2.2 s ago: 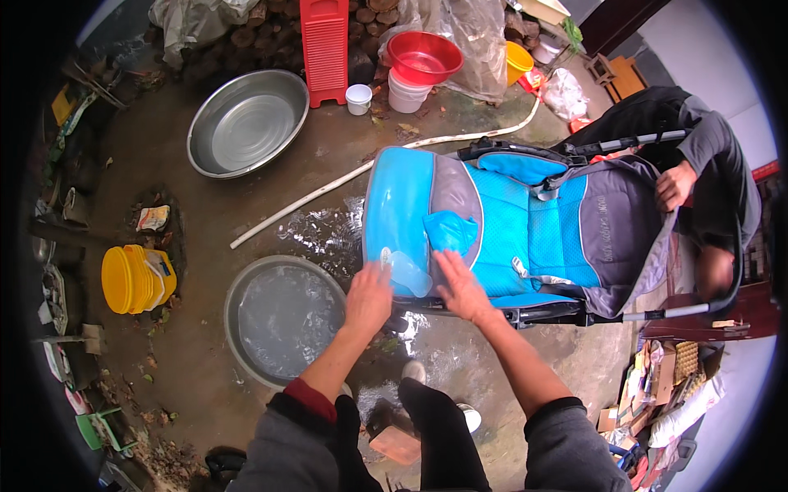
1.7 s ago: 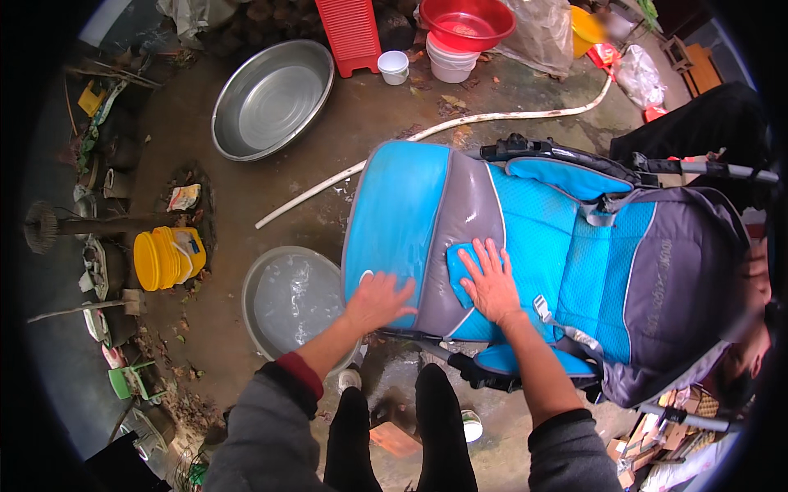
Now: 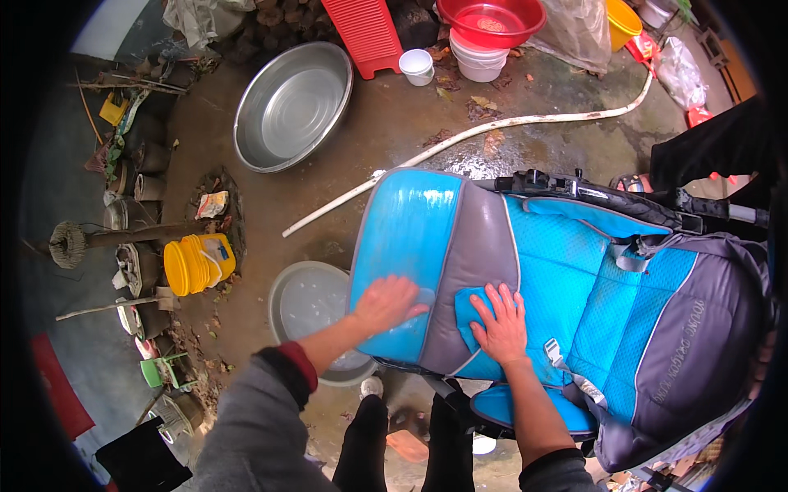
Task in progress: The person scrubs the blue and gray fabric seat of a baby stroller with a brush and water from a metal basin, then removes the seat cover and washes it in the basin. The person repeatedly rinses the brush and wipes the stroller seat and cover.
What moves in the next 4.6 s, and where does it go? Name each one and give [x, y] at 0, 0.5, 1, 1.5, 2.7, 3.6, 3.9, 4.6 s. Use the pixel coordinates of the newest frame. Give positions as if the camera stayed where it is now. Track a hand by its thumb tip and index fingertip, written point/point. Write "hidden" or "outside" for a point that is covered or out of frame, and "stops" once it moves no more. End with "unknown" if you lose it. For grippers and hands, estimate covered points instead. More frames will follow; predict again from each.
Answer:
pale blue scrub brush: [412, 301] [400, 283] [412, 204] [391, 164] [425, 295] [508, 313] [475, 314] [401, 340]
blue and gray baby stroller: [569, 289] [569, 289] [569, 289] [569, 289] [569, 289] [569, 289] [569, 289] [568, 316]
left hand: [438, 251]/[417, 231] [423, 277]/[413, 258] [422, 232]/[428, 210] [394, 201]/[386, 179] [425, 313]/[425, 282] [508, 312]/[526, 295] [473, 323]/[473, 295] [398, 316]/[383, 292]
right hand: [473, 324]/[473, 298] [473, 322]/[475, 298] [474, 320]/[478, 295] [478, 320]/[482, 294] [492, 331]/[510, 303] [489, 375]/[500, 343] [494, 350]/[514, 326] [612, 385]/[631, 379]

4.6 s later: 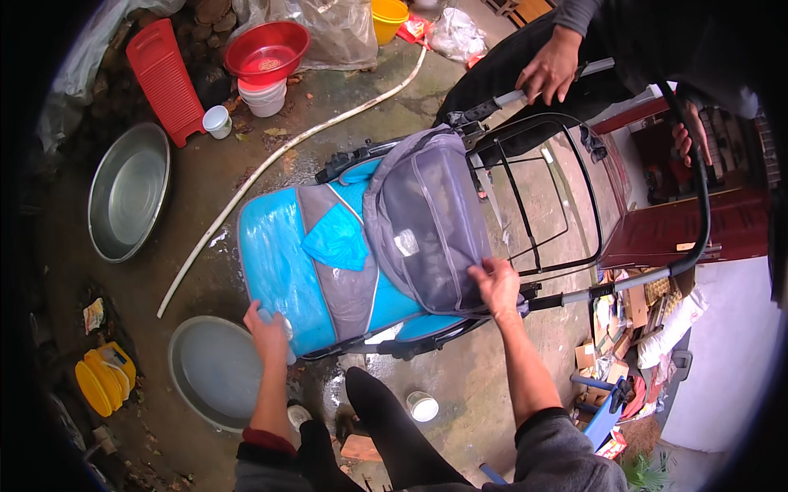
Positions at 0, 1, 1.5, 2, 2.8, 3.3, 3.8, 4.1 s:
pale blue scrub brush: [284, 338] [286, 374] [330, 355] [300, 293] [288, 197] [234, 257] [299, 315] [296, 336]
blue and gray baby stroller: [400, 246] [404, 242] [404, 242] [410, 236] [412, 232] [401, 232] [390, 238] [390, 238]
left hand: [271, 318]/[250, 304] [267, 327]/[273, 338] [307, 344]/[312, 329] [288, 322]/[284, 327] [294, 328]/[299, 326] [294, 333]/[295, 329] [315, 324]/[285, 303] [303, 320]/[287, 310]
right hand: [472, 270]/[487, 258] [385, 355]/[389, 322] [345, 335]/[348, 314] [305, 303]/[302, 281] [281, 215]/[278, 200] [250, 256]/[227, 249] [299, 286]/[291, 292] [285, 294]/[278, 273]

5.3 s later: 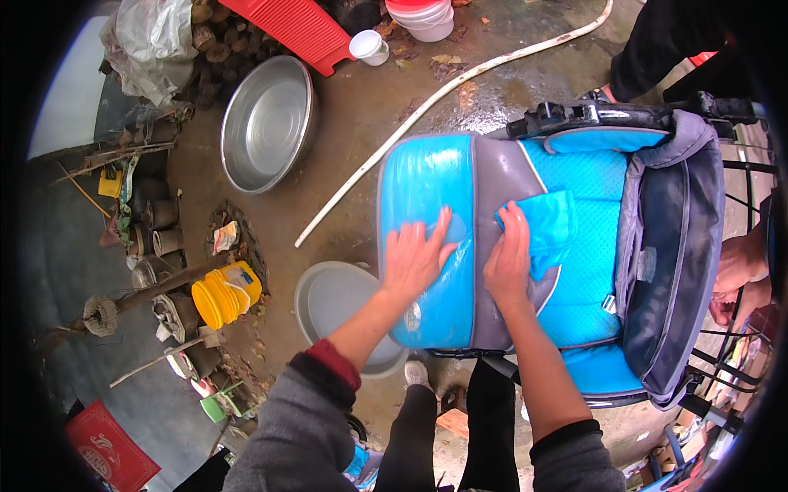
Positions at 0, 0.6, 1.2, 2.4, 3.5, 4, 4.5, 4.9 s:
pale blue scrub brush: [433, 234] [431, 164] hidden [399, 152] [440, 296] [438, 290] [591, 189] [566, 227]
left hand: [444, 232]/[438, 197] [451, 212]/[448, 176] [463, 282]/[466, 246] [410, 185]/[392, 163] [447, 270]/[471, 245] [444, 294]/[439, 275] [545, 258]/[545, 218] [489, 300]/[480, 263]
right hand: [503, 240]/[505, 210] [507, 235]/[506, 207] [506, 235]/[507, 206] [506, 251]/[496, 236] [505, 252]/[495, 230] [506, 262]/[508, 237] [578, 208]/[603, 183] [556, 249]/[561, 208]

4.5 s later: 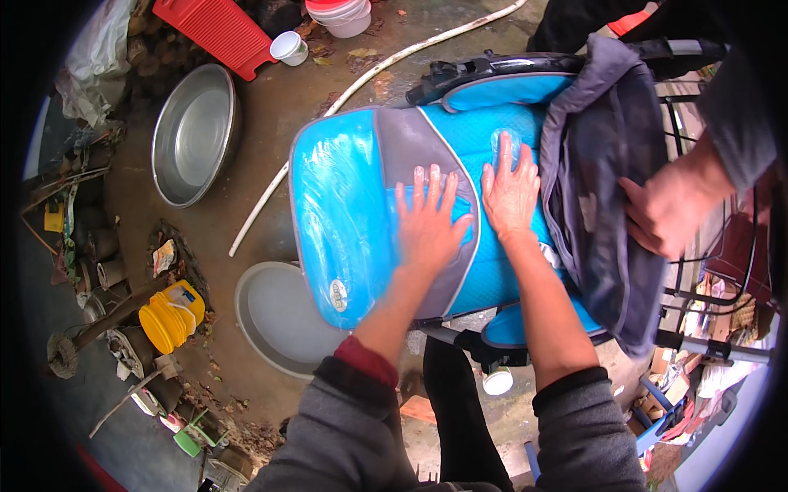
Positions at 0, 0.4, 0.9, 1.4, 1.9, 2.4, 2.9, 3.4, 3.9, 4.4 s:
pale blue scrub brush: [505, 148] [484, 187] [403, 328] [287, 391] [304, 397] [316, 337] [296, 347] [303, 364] [318, 360] [316, 357]
left hand: [466, 219]/[459, 178] [418, 271]/[401, 233] [330, 281]/[314, 265] [299, 393]/[300, 392] [313, 395]/[311, 397] [319, 343]/[314, 341] [305, 352]/[301, 351] [313, 366]/[310, 366] [325, 365]/[319, 363] [324, 359]/[320, 358]
right hand: [494, 168]/[516, 140] [478, 210]/[475, 169] [394, 276]/[400, 241] [303, 416]/[295, 398] [408, 337]/[407, 331] [386, 326]/[382, 317] [398, 321]/[399, 318] [444, 314]/[445, 314] [438, 307]/[437, 304] [441, 290]/[446, 268]

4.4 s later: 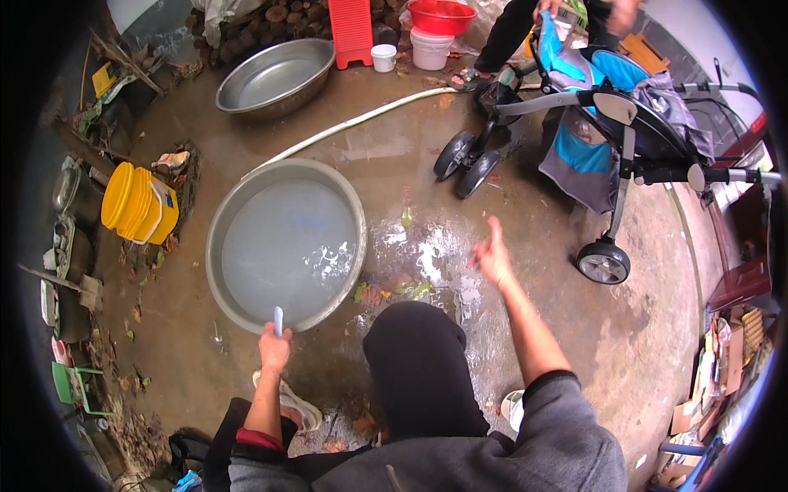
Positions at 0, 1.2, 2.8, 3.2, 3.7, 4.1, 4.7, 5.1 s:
pale blue scrub brush: [278, 322] [482, 266] hidden hidden hidden hidden hidden hidden
left hand: [288, 329]/[282, 330] [358, 276]/[355, 264] [270, 261]/[301, 255] [312, 261]/[325, 261] [324, 236]/[295, 234] [315, 271]/[310, 279] [313, 237]/[314, 236] [188, 263]/[190, 250]
right hand: [481, 251]/[491, 221] [472, 258]/[468, 256] [373, 222]/[385, 229] [336, 237]/[330, 242] [294, 246]/[289, 240] [333, 249]/[331, 261] [308, 241]/[302, 247] [186, 252]/[183, 255]

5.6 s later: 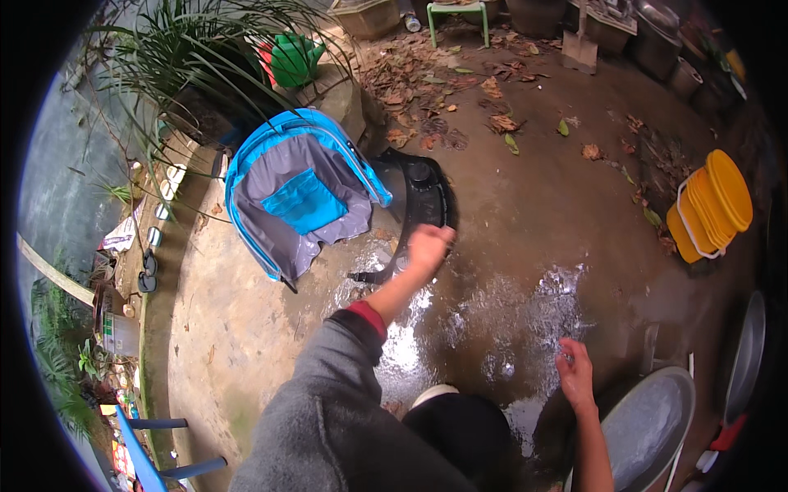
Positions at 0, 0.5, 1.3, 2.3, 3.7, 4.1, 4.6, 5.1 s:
blue and gray stroller canopy: [302, 197] [301, 198] [288, 180] [662, 453] [630, 463] outside [669, 476] [651, 464]
left hand: [453, 231]/[443, 236] [364, 170]/[358, 174] [329, 152]/[325, 156] [561, 483]/[581, 468] [548, 457]/[573, 453] [649, 465]/[672, 464] [663, 478]/[683, 469] [613, 488]/[634, 488]
right hand: [558, 360]/[562, 343] [553, 391]/[552, 387] [550, 389]/[547, 387] [661, 488]/[657, 462] outside outside [616, 436]/[620, 435] [605, 404]/[610, 400]

